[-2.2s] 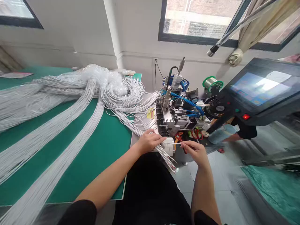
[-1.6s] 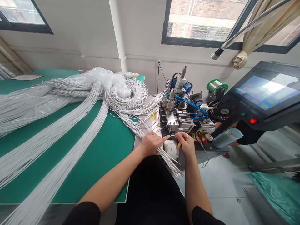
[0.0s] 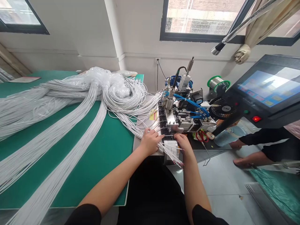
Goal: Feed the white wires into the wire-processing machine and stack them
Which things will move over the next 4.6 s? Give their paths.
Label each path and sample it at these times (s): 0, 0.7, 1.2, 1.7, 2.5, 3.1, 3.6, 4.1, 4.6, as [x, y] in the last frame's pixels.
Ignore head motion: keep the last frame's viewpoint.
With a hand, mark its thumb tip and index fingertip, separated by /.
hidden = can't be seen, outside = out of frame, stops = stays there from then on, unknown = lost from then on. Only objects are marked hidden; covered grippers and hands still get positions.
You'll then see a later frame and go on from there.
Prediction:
white wire: [169, 135] [163, 128] [163, 128] [163, 128] hidden hidden hidden hidden hidden
white wire: hidden [172, 151] [172, 142] [168, 137] [169, 135] [169, 136] [163, 128] stops
left hand: [155, 143]/[163, 136] [155, 141]/[161, 133] [165, 145]/[166, 141] [162, 138]/[160, 140] [155, 138]/[164, 136] [155, 139]/[164, 136] [159, 138]/[166, 135] [155, 138]/[164, 138] [156, 140]/[164, 139]
right hand: [174, 135]/[175, 139] [182, 148]/[182, 153] [179, 139]/[179, 141] [176, 134]/[174, 133] [174, 135]/[175, 139] [176, 136]/[176, 141] [179, 142]/[178, 143] [179, 148]/[180, 146] [181, 140]/[180, 139]

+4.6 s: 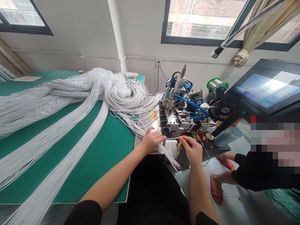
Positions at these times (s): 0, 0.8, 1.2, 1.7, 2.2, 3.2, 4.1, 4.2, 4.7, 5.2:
white wire: [172, 139] [170, 136] [170, 136] [169, 135] [169, 135] [165, 128] hidden hidden hidden hidden
white wire: hidden hidden hidden hidden hidden [166, 151] [167, 136] stops
right hand: [181, 139]/[180, 138] [178, 136]/[176, 134] [178, 136]/[175, 136] [175, 135]/[175, 137] [174, 135]/[176, 139] [174, 155]/[174, 158] [177, 132]/[176, 134] [178, 132]/[177, 135] [174, 135]/[175, 138] [174, 134]/[176, 139]

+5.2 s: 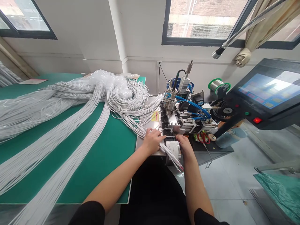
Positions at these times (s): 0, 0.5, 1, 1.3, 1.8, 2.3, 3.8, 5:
white wire: hidden hidden hidden hidden [171, 151] [174, 141] [170, 137] [166, 129]
left hand: [156, 141]/[165, 137] [157, 141]/[164, 137] [157, 141]/[162, 137] [158, 139]/[163, 133] [156, 140]/[164, 135] [164, 139]/[163, 140] [157, 140]/[165, 137] [161, 137]/[166, 134]
right hand: [176, 135]/[178, 140] [175, 136]/[177, 140] [180, 137]/[180, 143] [178, 154]/[180, 157] [178, 154]/[177, 156] [182, 142]/[182, 144] [176, 136]/[178, 140] [181, 169]/[180, 171]

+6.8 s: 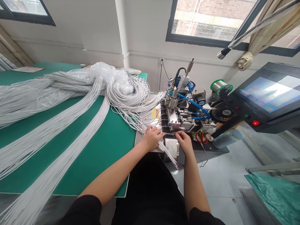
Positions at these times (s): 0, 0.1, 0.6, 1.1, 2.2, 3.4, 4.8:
white wire: [170, 134] [170, 134] [170, 134] [166, 127] hidden hidden hidden
white wire: hidden hidden hidden hidden [179, 146] [176, 137] [173, 133]
left hand: [157, 137]/[164, 134] [157, 137]/[164, 134] [157, 136]/[164, 134] [159, 135]/[165, 131] [167, 145]/[166, 142] [162, 140]/[163, 141] [157, 139]/[166, 135]
right hand: [176, 134]/[176, 137] [176, 134]/[176, 137] [175, 134]/[176, 137] [181, 144]/[180, 149] [184, 144]/[184, 148] [183, 137]/[182, 140] [175, 134]/[176, 137]

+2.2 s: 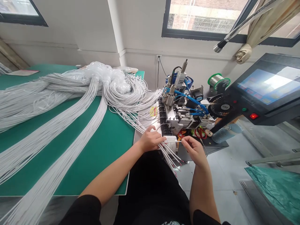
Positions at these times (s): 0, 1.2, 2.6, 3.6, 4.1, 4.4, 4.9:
white wire: [173, 142] [171, 133] [169, 130] [166, 125] [166, 125] hidden hidden
left hand: [166, 142]/[165, 139] [160, 137]/[161, 138] [155, 136]/[164, 132] [155, 136]/[162, 131] [159, 132]/[164, 129] [160, 131]/[164, 129] [157, 134]/[164, 134]
right hand: [183, 140]/[183, 144] [181, 133]/[180, 136] [173, 130]/[174, 134] [176, 132]/[177, 136] [182, 143]/[181, 147] [177, 160]/[176, 162] [184, 155]/[181, 156]

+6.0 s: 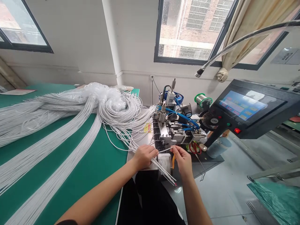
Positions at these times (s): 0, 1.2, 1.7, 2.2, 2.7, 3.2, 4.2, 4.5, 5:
white wire: hidden hidden hidden hidden hidden [164, 169] [164, 151] stops
left hand: [156, 154]/[157, 154] [149, 154]/[155, 150] [150, 154]/[155, 150] [148, 155]/[153, 152] [150, 154]/[155, 145] [149, 153]/[156, 151] [154, 151]/[154, 154] [151, 150]/[152, 153] [151, 151]/[156, 150]
right hand: [174, 148]/[171, 148] [167, 148]/[169, 151] [167, 148]/[170, 151] [172, 150]/[173, 154] [173, 176]/[174, 177] [171, 173]/[173, 175] [173, 149]/[171, 148] [171, 148]/[169, 147] [168, 148]/[169, 150]

